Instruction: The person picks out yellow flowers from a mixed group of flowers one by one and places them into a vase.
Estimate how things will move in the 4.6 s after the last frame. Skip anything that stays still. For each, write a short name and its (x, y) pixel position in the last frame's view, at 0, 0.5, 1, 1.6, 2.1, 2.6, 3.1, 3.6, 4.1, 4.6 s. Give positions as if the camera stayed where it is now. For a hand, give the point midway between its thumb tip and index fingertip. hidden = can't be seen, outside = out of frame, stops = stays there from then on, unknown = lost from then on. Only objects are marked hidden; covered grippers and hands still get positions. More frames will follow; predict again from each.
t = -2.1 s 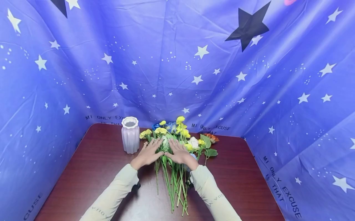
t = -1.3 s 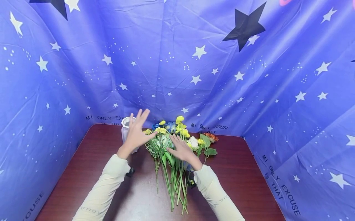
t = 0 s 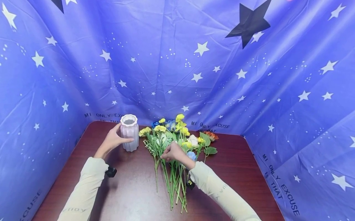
pale lilac ribbed vase: (130, 133) (130, 133) (137, 135) (139, 139) (140, 141) stops
yellow carnation: (160, 130) (160, 130) (160, 130) (160, 130) (160, 130) (160, 129) (161, 127) (160, 126) (159, 123) (160, 121)
left hand: (133, 131) (133, 134) (138, 137) (139, 140) (139, 141) (140, 141) (141, 142) (138, 144) stops
right hand: (166, 159) (165, 164) (166, 165) (165, 166) (166, 164) (165, 165) (166, 162) (165, 159) (166, 156) (168, 154)

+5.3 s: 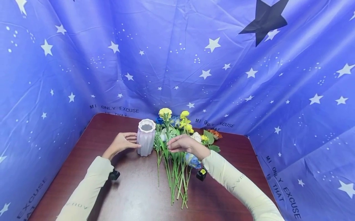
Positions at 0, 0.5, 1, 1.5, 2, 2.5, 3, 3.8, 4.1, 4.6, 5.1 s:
yellow carnation: (165, 114) (164, 112) (166, 110) (166, 110) (168, 100) (170, 85) (174, 70) (194, 42) (198, 40) (204, 54) (177, 55)
right hand: (172, 147) (172, 146) (172, 145) (173, 145) (173, 140) (173, 130) (174, 120) (172, 101) (171, 98) (164, 100) (156, 109)

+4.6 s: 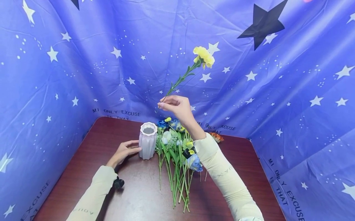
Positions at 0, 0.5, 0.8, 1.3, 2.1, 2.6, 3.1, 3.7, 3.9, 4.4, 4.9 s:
yellow carnation: (204, 58) (177, 59) (166, 59) (152, 63) (144, 70) (131, 75) (148, 73) (138, 79) (141, 81) (146, 82) (133, 90)
right hand: (165, 103) (157, 111) (155, 114) (155, 118) (152, 121) (150, 122) (152, 121) (152, 123) (154, 125) (152, 124) (149, 126)

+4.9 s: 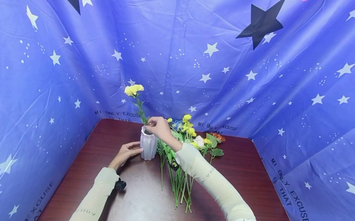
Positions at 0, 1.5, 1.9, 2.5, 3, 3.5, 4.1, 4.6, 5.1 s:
yellow carnation: (134, 91) (119, 108) (121, 103) stops
right hand: (150, 126) (151, 131) (157, 127) (171, 134) (171, 147) (169, 152) (166, 154) (166, 155) (170, 149)

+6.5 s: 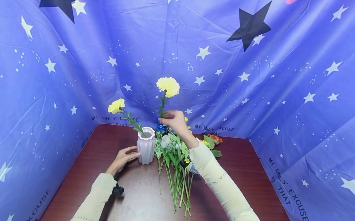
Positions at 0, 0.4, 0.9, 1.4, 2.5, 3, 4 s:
yellow carnation: (168, 88) (164, 90) (148, 99) (140, 101) (135, 104) (134, 107) (130, 110)
right hand: (163, 119) (155, 120) (148, 128) (147, 129) (148, 130) (148, 133) (145, 134)

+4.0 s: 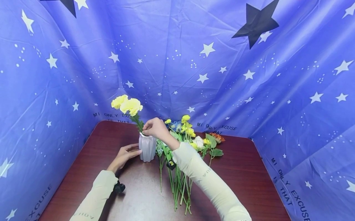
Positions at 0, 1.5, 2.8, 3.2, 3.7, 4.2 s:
yellow carnation: (131, 107) (135, 114) (136, 114) (137, 115) (138, 117) (138, 119)

